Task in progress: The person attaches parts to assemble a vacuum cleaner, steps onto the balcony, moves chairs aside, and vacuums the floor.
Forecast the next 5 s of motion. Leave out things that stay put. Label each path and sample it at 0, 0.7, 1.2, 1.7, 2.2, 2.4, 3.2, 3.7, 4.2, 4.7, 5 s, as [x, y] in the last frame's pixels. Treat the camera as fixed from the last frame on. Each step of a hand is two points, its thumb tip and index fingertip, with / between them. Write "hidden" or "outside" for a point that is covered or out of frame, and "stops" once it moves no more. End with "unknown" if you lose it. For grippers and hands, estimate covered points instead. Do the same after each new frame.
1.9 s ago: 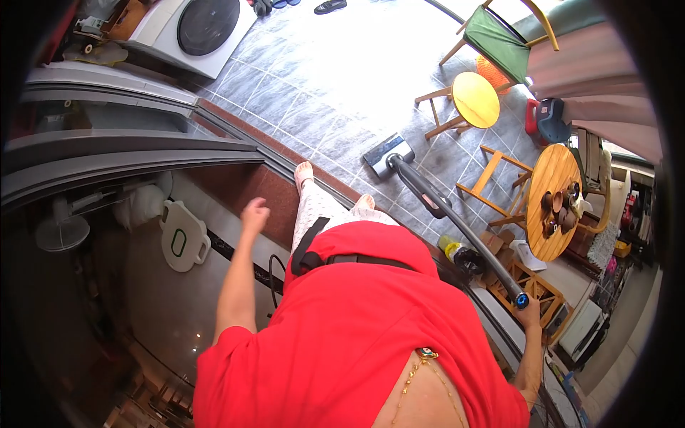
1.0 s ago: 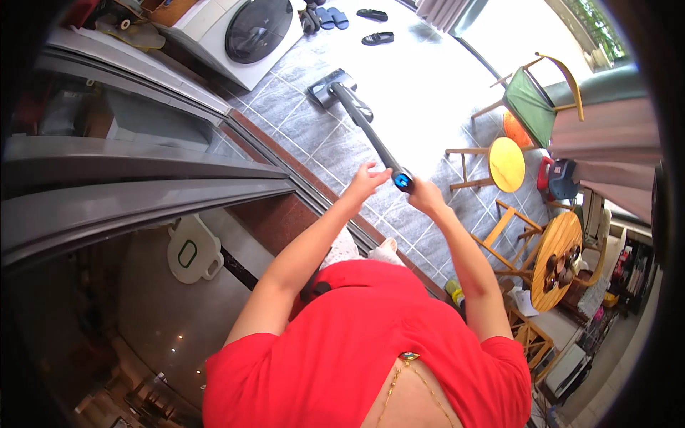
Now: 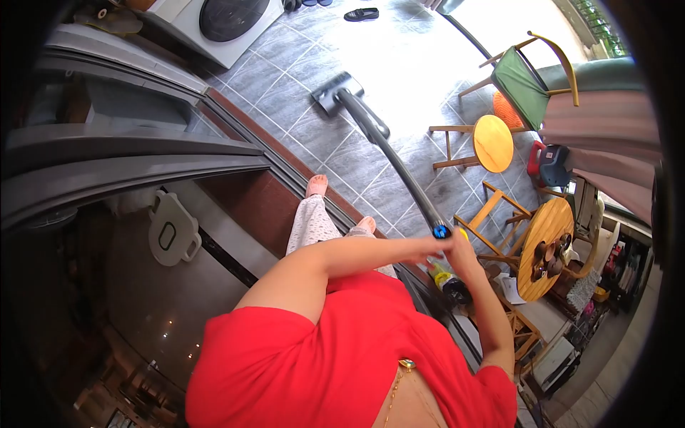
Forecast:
grey stick vacuum cleaner: [380, 141] [429, 188] [356, 53] [337, 18] [395, 60] [424, 97] [463, 115] [423, 24] outside outside outside
left hand: [453, 237]/[452, 244] [474, 236]/[481, 272] [374, 83]/[397, 96] [343, 40]/[362, 50] [441, 107]/[452, 128] [483, 165]/[474, 185] [503, 192]/[494, 221] [444, 72]/[438, 76] [444, 21]/[445, 27] outside outside
right hand: [444, 243]/[450, 238] [468, 279]/[477, 268] [393, 119]/[394, 99] [363, 67]/[364, 59] [451, 137]/[455, 128] [486, 199]/[489, 187] [487, 218]/[487, 213] [419, 78]/[420, 78] [435, 30]/[438, 28] outside outside

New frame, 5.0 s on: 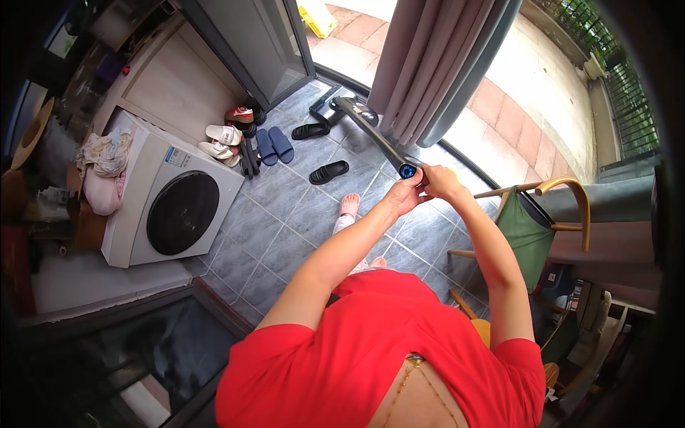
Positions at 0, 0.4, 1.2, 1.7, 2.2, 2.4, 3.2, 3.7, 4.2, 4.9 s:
grey stick vacuum cleaner: [369, 129] [328, 80] [361, 97] [446, 205] [436, 193] [397, 146] [353, 112] [374, 203] [365, 187] [303, 103]
left hand: [419, 169]/[426, 171] [372, 108]/[383, 111] [438, 137]/[446, 146] [466, 259]/[468, 235] [468, 242]/[471, 238] [429, 191]/[433, 188] [378, 145]/[379, 144] [388, 255]/[392, 255] [366, 232]/[384, 219] [252, 156]/[272, 161]
right hand: [423, 184]/[424, 175] [385, 126]/[384, 116] [440, 154]/[441, 142] [530, 309]/[535, 297] [524, 302]/[527, 288] [486, 244]/[488, 230] [421, 187]/[422, 174] [377, 346]/[392, 335] [312, 283]/[323, 283] [270, 151]/[277, 153]

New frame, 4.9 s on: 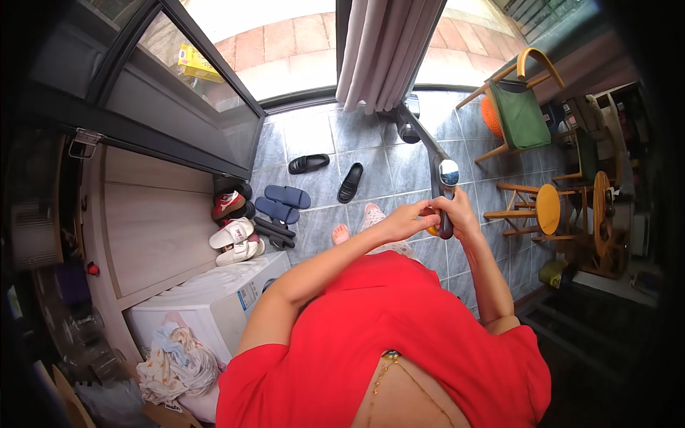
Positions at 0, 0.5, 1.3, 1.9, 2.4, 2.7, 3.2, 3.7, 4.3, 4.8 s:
grey stick vacuum cleaner: [424, 137] [422, 126] [435, 58] [476, 35] [518, 35] [523, 39] [515, 38] [517, 43] [510, 35] [492, 30]
wooden chair with green seat: [519, 112] [519, 112] [519, 112] [519, 112] [528, 110] [526, 104] [529, 117] [531, 143] [527, 146] [529, 154]
left hand: [436, 218]/[438, 207] [426, 189]/[421, 177] [358, 62]/[370, 52] [430, 20]/[435, 18] [502, 9]/[498, 4] [524, 13]/[514, 6] [505, 9]/[498, 3] [489, 21]/[489, 18] [482, 1]/outside outside
right hand: [434, 200]/[438, 197] [413, 182]/[415, 175] [400, 88]/[393, 88] [459, 49]/[455, 49] [527, 72]/[529, 72] [529, 63]/[535, 67] [545, 85]/[547, 88] [555, 124]/[557, 128] [556, 126]/[557, 131] [559, 139]/[562, 145]

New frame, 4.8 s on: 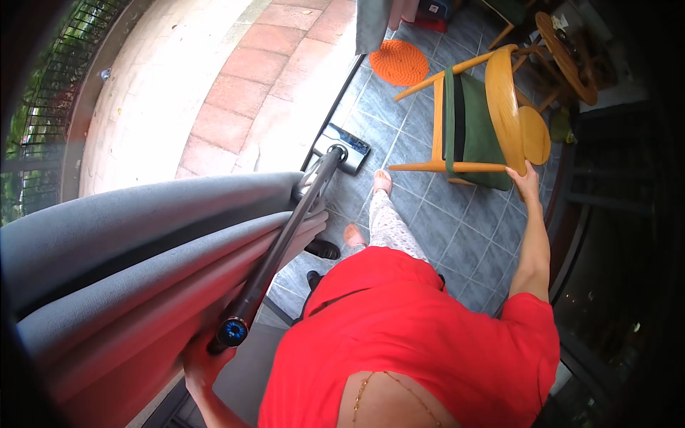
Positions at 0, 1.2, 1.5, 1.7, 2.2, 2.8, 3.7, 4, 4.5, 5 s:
grey stick vacuum cleaner: [305, 203] [342, 187] [337, 195] [335, 202] [339, 194] [342, 193] [335, 125] [330, 117] [347, 179] [370, 182]
wooden chair with green seat: [475, 123] [458, 89] [464, 90] [469, 94] [469, 101] [479, 108] [452, 6] [434, 5] [428, 41] [432, 45]
left hand: [233, 348]/[219, 323] [292, 336]/[277, 320] [298, 335]/[284, 320] [296, 333]/[284, 317] [295, 328]/[281, 313] [302, 326]/[291, 309] [345, 345]/[321, 308] [341, 334]/[316, 296] [334, 336]/[323, 312] [332, 334]/[328, 309]
right hand: [510, 166]/[517, 162] [451, 89]/[464, 83] [460, 87]/[472, 85] [465, 86]/[479, 84] [461, 127]/[461, 109] [476, 153]/[478, 141] [428, 10]/[429, 3] [380, 8]/[381, 1] [376, 24]/[381, 8] [373, 199]/[366, 196]

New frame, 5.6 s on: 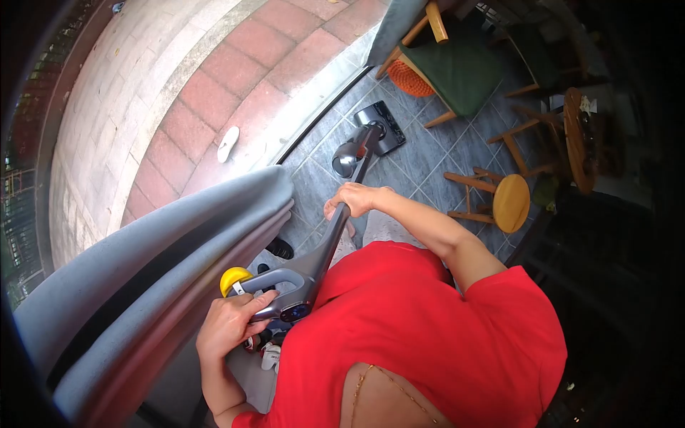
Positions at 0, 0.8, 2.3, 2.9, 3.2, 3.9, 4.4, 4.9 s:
grey stick vacuum cleaner: [351, 190] [437, 186] [346, 375] [420, 301] [401, 319] [350, 393] [406, 345] [359, 362]
left hand: [264, 324]/[273, 294] [411, 307]/[408, 287] outside [381, 377]/[384, 372] [357, 398]/[358, 394] outside [362, 412]/[361, 412] [324, 413]/[322, 410]
right hand: [348, 211]/[336, 207] [422, 197]/[416, 194] [324, 383]/[318, 383] [410, 289]/[406, 288] [391, 314]/[388, 313] [332, 395]/[328, 395] [397, 330]/[394, 330] [377, 335]/[370, 335]

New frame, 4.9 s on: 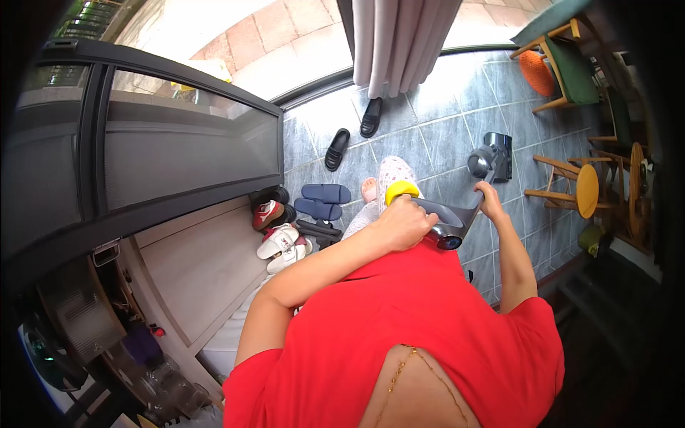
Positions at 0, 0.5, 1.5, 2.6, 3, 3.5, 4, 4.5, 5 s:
grey stick vacuum cleaner: [482, 187] [461, 179] [471, 192] [409, 210] [378, 279] [391, 304] [418, 319] [464, 325] [514, 368]
left hand: [419, 234]/[427, 220] [390, 217]/[397, 200] [412, 236]/[420, 220] [313, 282]/[318, 264] [334, 410]/[329, 400] [419, 386]/[406, 381] [462, 341]/[451, 327] [495, 359]/[497, 348] [523, 361]/[523, 349]
right hand: [481, 197]/[478, 190] [463, 187]/[462, 180] [473, 197]/[472, 189] [409, 207]/[406, 199] [368, 276]/[360, 275] [388, 289]/[381, 289] [451, 332]/[448, 326] [504, 343]/[505, 337] [542, 392]/[546, 385]

